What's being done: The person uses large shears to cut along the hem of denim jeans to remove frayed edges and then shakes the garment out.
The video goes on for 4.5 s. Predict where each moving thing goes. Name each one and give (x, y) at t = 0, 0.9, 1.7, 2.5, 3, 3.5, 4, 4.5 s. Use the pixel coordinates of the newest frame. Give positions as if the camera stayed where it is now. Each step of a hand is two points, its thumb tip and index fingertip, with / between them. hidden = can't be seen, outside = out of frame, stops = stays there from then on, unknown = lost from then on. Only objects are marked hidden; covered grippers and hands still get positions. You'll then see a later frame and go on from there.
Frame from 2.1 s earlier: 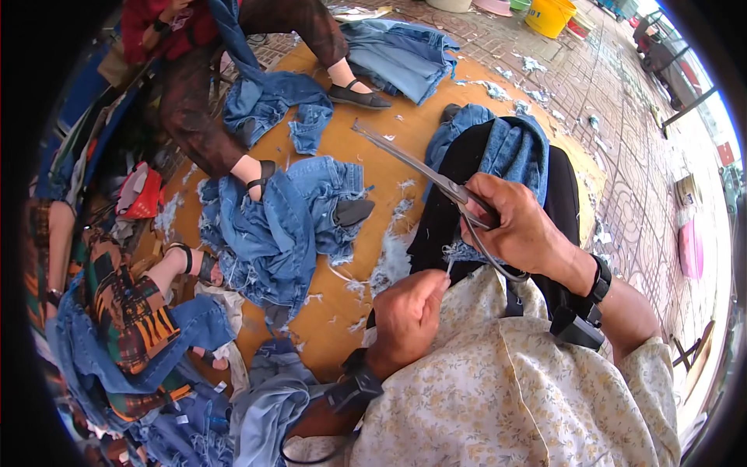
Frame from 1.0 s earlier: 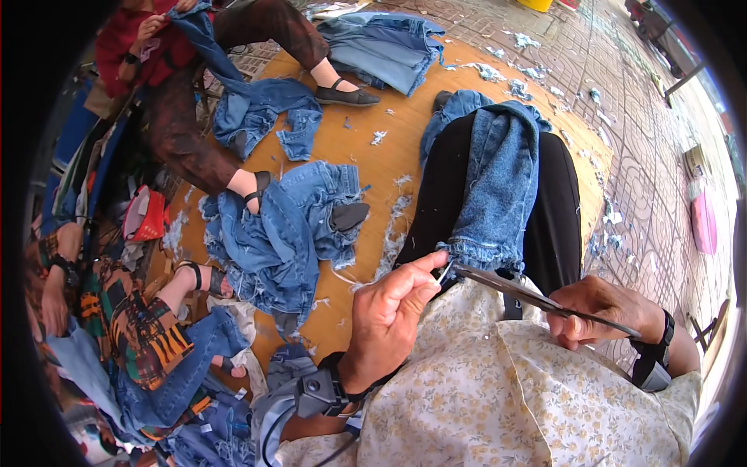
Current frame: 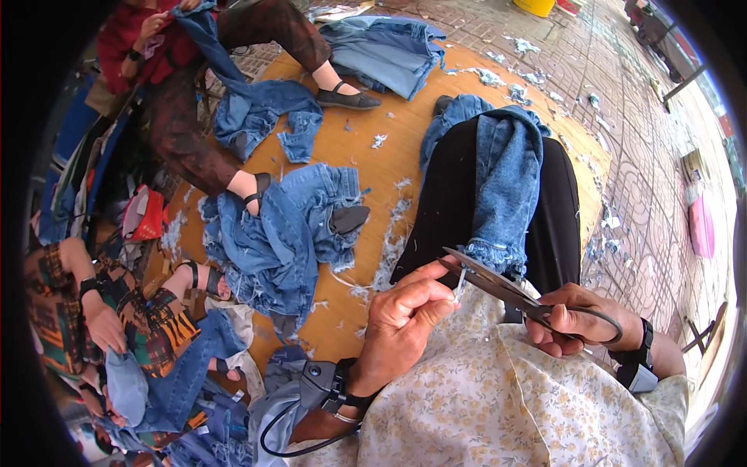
large metal shears: (528, 305) (529, 250) (547, 249) (560, 224) (503, 230) (507, 227) (524, 229) (534, 237)
blue jeans with frayed hem: (503, 177) (499, 182) (502, 180) (489, 173) (474, 160) (472, 158) (472, 164) (478, 164)
left hand: (452, 303)/(450, 303) (458, 281)/(456, 276) (447, 271)/(447, 271) (395, 206)/(394, 195) (379, 184)/(372, 165) (424, 212)/(417, 216) (386, 258)/(378, 261) (469, 253)/(469, 251)
right hand: (562, 308)/(547, 346) (553, 285)/(534, 297) (567, 274)/(543, 291) (560, 262)/(558, 264) (499, 259)/(517, 257) (505, 259)/(519, 260) (533, 267)/(535, 272) (538, 271)/(538, 276)

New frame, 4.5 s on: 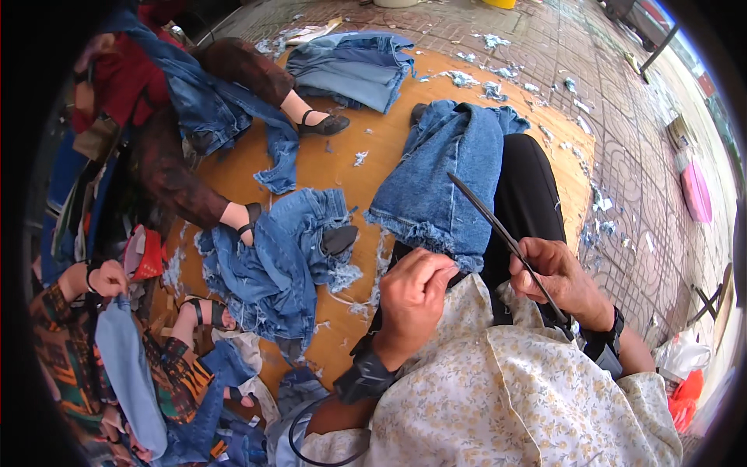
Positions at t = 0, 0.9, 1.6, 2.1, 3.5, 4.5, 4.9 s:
large metal shears: (511, 243) (520, 262) (526, 280) (526, 299) (514, 298) (490, 237) (481, 239)
left hand: (450, 266)/(449, 264) (439, 259)/(459, 284) (445, 268)/(465, 280) (446, 291)/(454, 295) (431, 311)/(439, 317) (470, 276)/(459, 278) (466, 281)/(460, 278)
right hand: (517, 277)/(521, 279) (524, 302)/(532, 298) (532, 317)/(536, 304) (542, 334)/(539, 324) (527, 336)/(535, 317) (489, 277)/(506, 266) (495, 275)/(501, 257)

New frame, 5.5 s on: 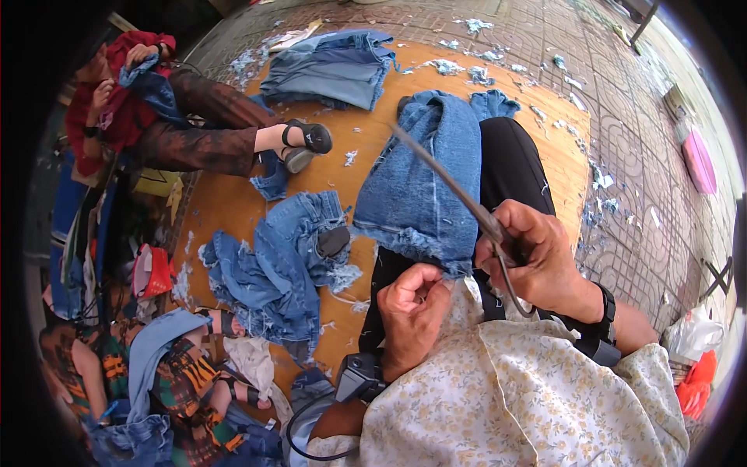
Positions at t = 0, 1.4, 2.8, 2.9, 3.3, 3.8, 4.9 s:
large metal shears: (482, 217) (498, 190) (512, 295) (521, 303) (504, 322) (480, 306) (499, 192)
blue jeans with frayed hem: (430, 175) (432, 177) (424, 184) (421, 188) (421, 188) (421, 188) (433, 174)
left hand: (445, 281)/(444, 283) (442, 281)/(442, 286) (418, 298)/(432, 306) (417, 308)/(434, 315) (433, 318)/(445, 325) (414, 320)/(426, 328) (452, 259)/(452, 258)
right hand: (489, 262)/(493, 246) (481, 247)/(491, 233) (520, 357)/(527, 309) (534, 356)/(541, 317) (520, 361)/(527, 332) (493, 339)/(504, 328) (491, 242)/(501, 226)

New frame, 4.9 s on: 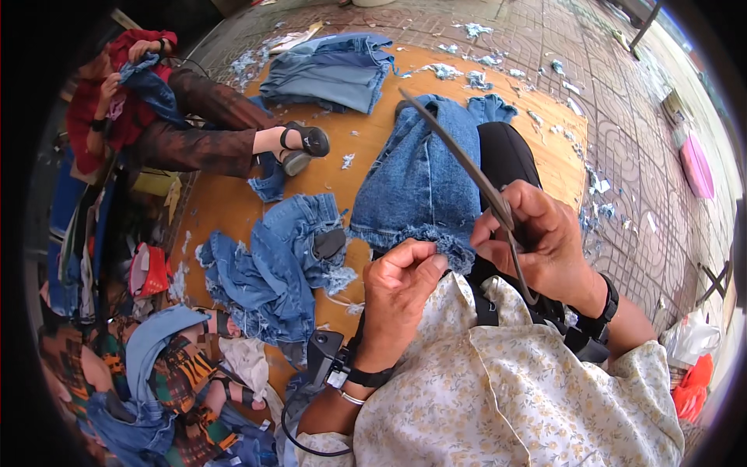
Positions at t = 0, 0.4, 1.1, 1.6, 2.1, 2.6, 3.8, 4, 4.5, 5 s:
large metal shears: (490, 196) (456, 232) (510, 117) (510, 87) (520, 98) (529, 108) (539, 85) (542, 88) (543, 93) (540, 95)
blue jeans with frayed hem: (425, 177) (429, 168) (439, 137) (435, 118) (442, 107) (446, 108) (441, 116) (446, 117) (441, 118) (447, 106)
left hand: (443, 262)/(443, 261) (449, 253)/(455, 251) (479, 183)/(475, 176) (456, 183)/(458, 164) (466, 142)/(468, 157) (509, 176)/(491, 159) (417, 201)/(415, 190) (418, 193)/(417, 189) (405, 172)/(400, 156) (461, 146)/(464, 130)
right hand: (482, 246)/(491, 230) (484, 266)/(482, 231) (491, 146)/(499, 140) (485, 117)/(492, 122) (497, 131)/(503, 125) (501, 140)/(507, 134) (518, 95)/(515, 99) (521, 97)/(519, 101) (522, 104)/(522, 108) (518, 110)/(517, 116)

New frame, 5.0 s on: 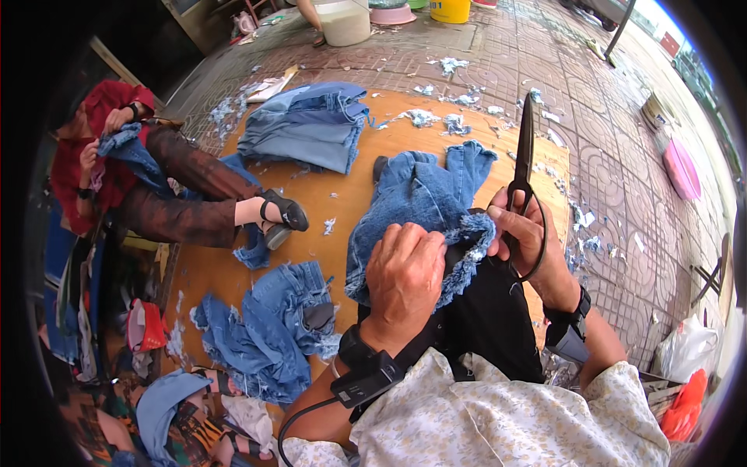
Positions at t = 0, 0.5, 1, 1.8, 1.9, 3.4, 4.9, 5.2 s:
large metal shears: (521, 184) (513, 196) (515, 203) (544, 233) (544, 232) (529, 249) (518, 279) (509, 281)
blue jeans with frayed hem: (420, 208) (420, 217) (411, 227) (429, 231) (427, 232) (423, 242) (414, 267) (416, 263)
left hand: (436, 251)/(437, 239) (407, 268)/(418, 258) (436, 313)/(450, 301) (475, 279)/(484, 287) (478, 290)/(487, 299) (394, 396)/(414, 391) (424, 364)/(429, 356) (394, 380)/(402, 380)
right hand: (495, 207)/(494, 210) (484, 225)/(485, 225) (486, 232)/(486, 230) (522, 254)/(526, 244) (523, 253)/(528, 244) (502, 277)/(503, 284) (489, 307)/(492, 304) (481, 313)/(485, 308)

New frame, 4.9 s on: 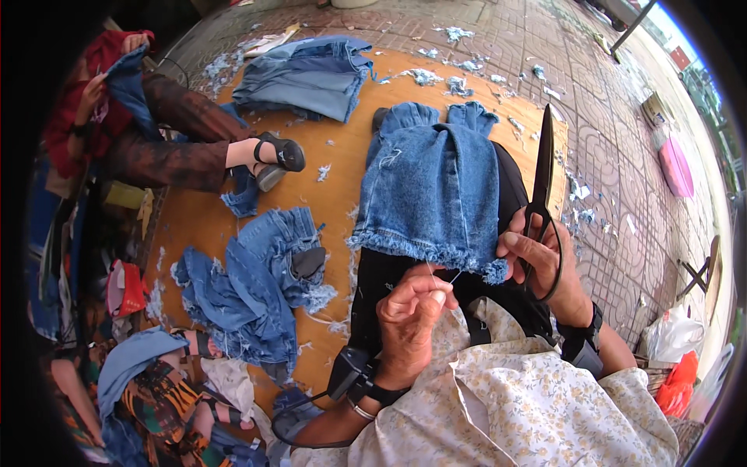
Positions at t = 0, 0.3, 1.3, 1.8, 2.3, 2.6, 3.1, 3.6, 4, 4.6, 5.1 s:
large metal shears: (538, 207) (530, 208) (539, 223) (505, 300) (496, 294) (472, 259) (479, 256) (409, 230) (399, 235) (440, 173) (443, 171)
blue jeans with frayed hem: (430, 189) (429, 189) (421, 194) (421, 197) (424, 194) (426, 190) (420, 193) (417, 178) (418, 178) (415, 186) (414, 189)
left hand: (440, 294)/(446, 286) (411, 308)/(421, 306) (402, 297)/(401, 309) (412, 309)/(413, 316) (398, 310)/(402, 297) (404, 258)/(411, 270) (407, 276)/(413, 281) (412, 259)/(415, 256) (413, 252)/(413, 255) (414, 248)/(420, 249) (416, 256)/(418, 254)
right hand: (509, 234)/(510, 234) (502, 239)/(503, 237) (518, 264)/(518, 262) (527, 336)/(523, 328) (510, 341)/(515, 309) (483, 314)/(491, 290) (482, 307)/(495, 290) (437, 246)/(436, 216) (433, 254)/(433, 226) (433, 229)/(440, 203) (438, 223)/(441, 199)

